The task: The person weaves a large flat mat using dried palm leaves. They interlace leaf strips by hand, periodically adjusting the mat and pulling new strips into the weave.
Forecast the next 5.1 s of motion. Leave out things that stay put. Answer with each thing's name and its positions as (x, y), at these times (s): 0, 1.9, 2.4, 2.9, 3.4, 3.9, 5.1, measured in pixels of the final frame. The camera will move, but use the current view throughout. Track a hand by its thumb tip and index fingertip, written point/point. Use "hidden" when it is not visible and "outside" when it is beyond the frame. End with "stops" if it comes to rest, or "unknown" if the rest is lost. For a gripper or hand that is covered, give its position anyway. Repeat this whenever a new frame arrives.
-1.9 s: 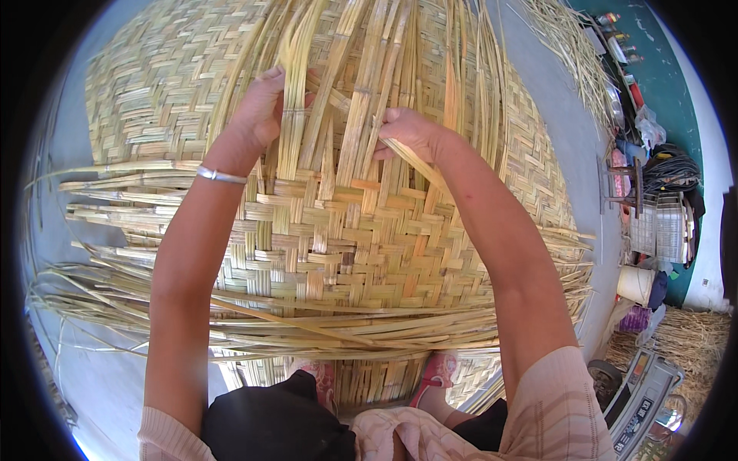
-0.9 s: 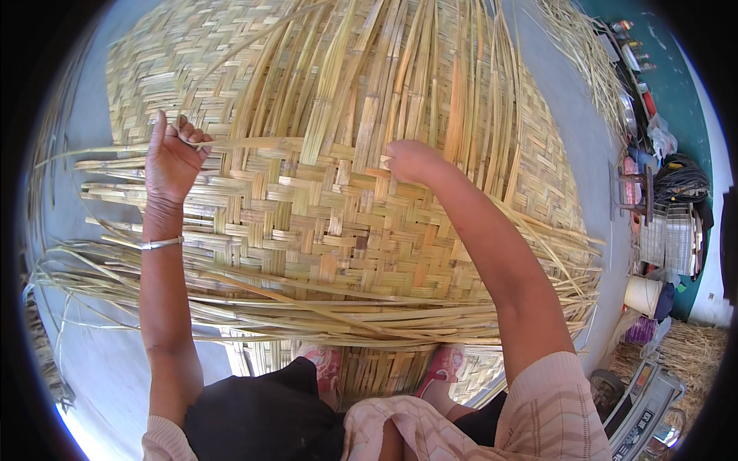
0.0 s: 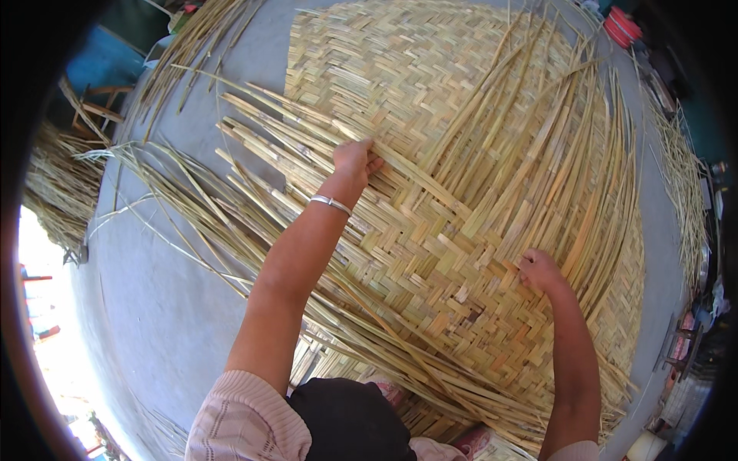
long dried palm leaf strip: (459, 209) (471, 189) (472, 192) (471, 190) (448, 186) (433, 195) (452, 209)
left hand: (370, 138)/(367, 142) (436, 165)/(435, 157) (447, 168)/(445, 160) (456, 183)/(448, 175) (446, 169)/(452, 159) (406, 181)/(412, 180) (421, 224)/(408, 193)
right hand: (520, 262)/(522, 268) (463, 197)/(468, 207) (464, 198)/(470, 211) (462, 198)/(469, 207) (449, 204)/(449, 198) (456, 216)/(453, 206) (453, 259)/(451, 235)

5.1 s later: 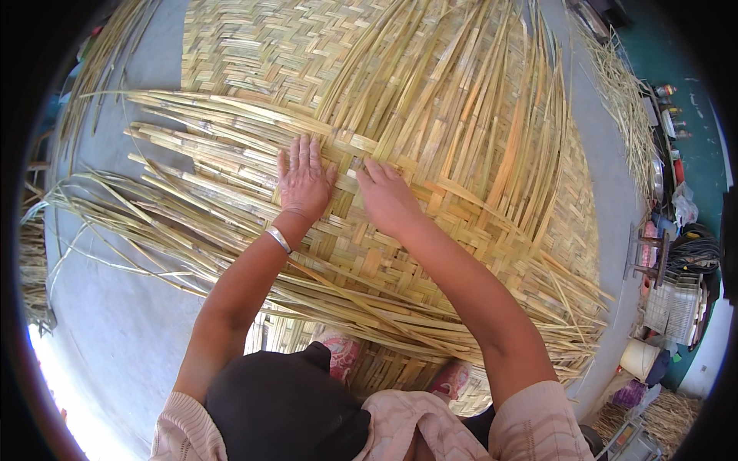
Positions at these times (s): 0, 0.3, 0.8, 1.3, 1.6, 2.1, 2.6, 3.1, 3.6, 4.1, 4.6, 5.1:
long dried palm leaf strip: (362, 143) (362, 143) (473, 200) (506, 216) (497, 197) (434, 98) (434, 111) (413, 161) (421, 168) (422, 170) (428, 172) (426, 166)
left hand: (333, 166)/(312, 139) (332, 167)/(317, 141) (329, 161)/(319, 144) (463, 200)/(460, 193) (462, 194)/(455, 187) (452, 160)/(444, 162) (455, 152)/(453, 150) (468, 162)/(462, 161) (477, 170)/(469, 168) (475, 166)/(472, 165) (486, 175)/(483, 175) (482, 163)/(479, 168)
right hand: (372, 194)/(365, 170) (458, 236)/(454, 220) (517, 225)/(501, 223) (570, 255)/(565, 250) (604, 218)/(598, 220) (513, 175)/(515, 175) (505, 168)/(504, 169) (519, 168)/(510, 164) (555, 154)/(535, 143) (525, 148)/(501, 155) (504, 143)/(490, 144) (502, 139)/(495, 138)

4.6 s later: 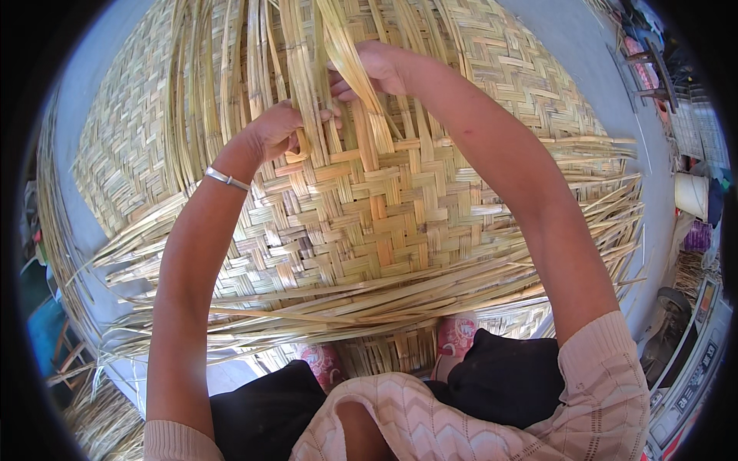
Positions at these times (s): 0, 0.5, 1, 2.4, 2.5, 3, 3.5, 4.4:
long dried palm leaf strip: (302, 144) (299, 139) (333, 79) (411, 127) (415, 127) (421, 121) (479, 125) (503, 145)
left hand: (329, 113)/(336, 111) (319, 104)/(331, 107) (323, 112)/(332, 108) (358, 166)/(354, 133) (359, 166)/(356, 134) (358, 182)/(366, 164) (365, 167)/(360, 158) (435, 134)/(423, 121)
right hand: (325, 62)/(324, 72) (316, 63)/(312, 68) (344, 52)/(339, 50) (411, 130)/(412, 133) (410, 130)/(411, 133) (428, 90)/(427, 96) (530, 95)/(536, 106) (643, 165)/(641, 165)

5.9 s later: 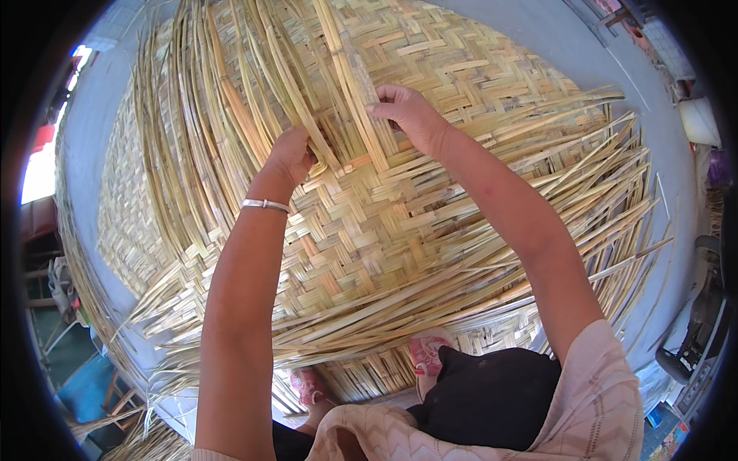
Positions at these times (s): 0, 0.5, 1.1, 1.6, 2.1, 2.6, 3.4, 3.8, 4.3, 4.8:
long dried palm leaf strip: (314, 168) (317, 169) (311, 154) (313, 129) (354, 121) (393, 120) (404, 134) (491, 97) (503, 143) (583, 110)
left hand: (314, 119)/(322, 119) (312, 124)/(322, 120) (312, 123)/(325, 124) (336, 132)/(348, 129) (335, 142)/(338, 129) (318, 153)/(307, 137) (345, 185)/(330, 164) (340, 192)/(327, 166) (320, 312)/(316, 299) (319, 315)/(318, 306)
right hand: (366, 107)/(365, 106) (360, 92)/(354, 94) (357, 65)/(345, 78) (315, 89)/(312, 94) (378, 89)/(380, 87) (397, 110)/(403, 114) (410, 125)/(419, 128) (572, 60)/(560, 57) (506, 158)/(521, 144) (625, 131)/(610, 126)

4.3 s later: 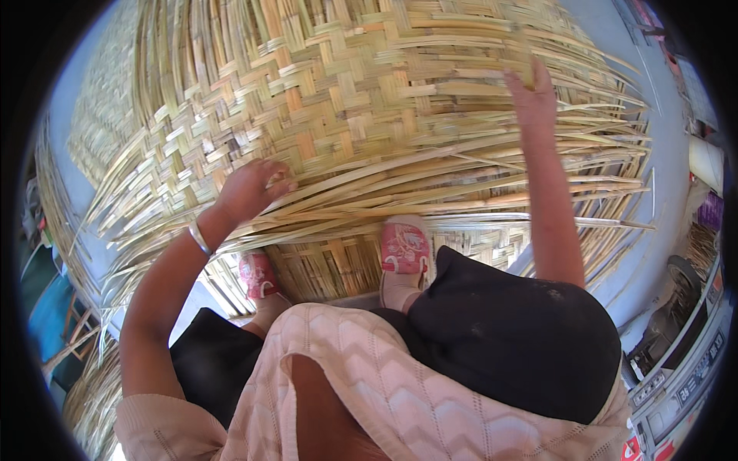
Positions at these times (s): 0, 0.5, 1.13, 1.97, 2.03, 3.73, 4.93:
long dried palm leaf strip: (519, 52) (600, 67) (633, 85) hidden hidden hidden hidden
left hand: (287, 181)/(284, 168) (284, 186)/(285, 176) (287, 188)/(288, 180) (283, 185)/(282, 174) (286, 186)/(285, 177) (271, 114)/(271, 88) (262, 203)/(259, 209)
right hand: (520, 63)/(536, 60) (636, 99)/(623, 92) (661, 100)/(657, 99) (596, 138)/(593, 134) (559, 163)/(558, 160) (463, 52)/(438, 63) (405, 139)/(381, 142)

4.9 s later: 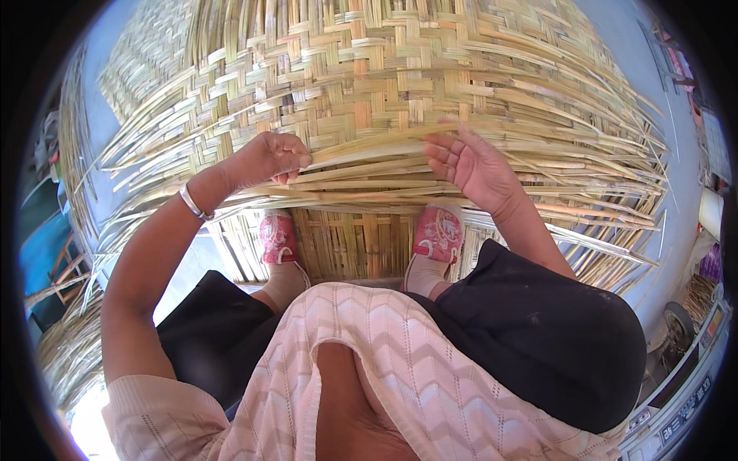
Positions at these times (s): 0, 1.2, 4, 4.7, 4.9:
thin dried palm leaf strip: (369, 143) (389, 150) (188, 37) outside outside
left hand: (308, 159)/(302, 167) (301, 162)/(303, 143) unknown
right hand: (465, 126)/(441, 126) (458, 153)/(445, 156) (646, 121)/(639, 111) outside outside

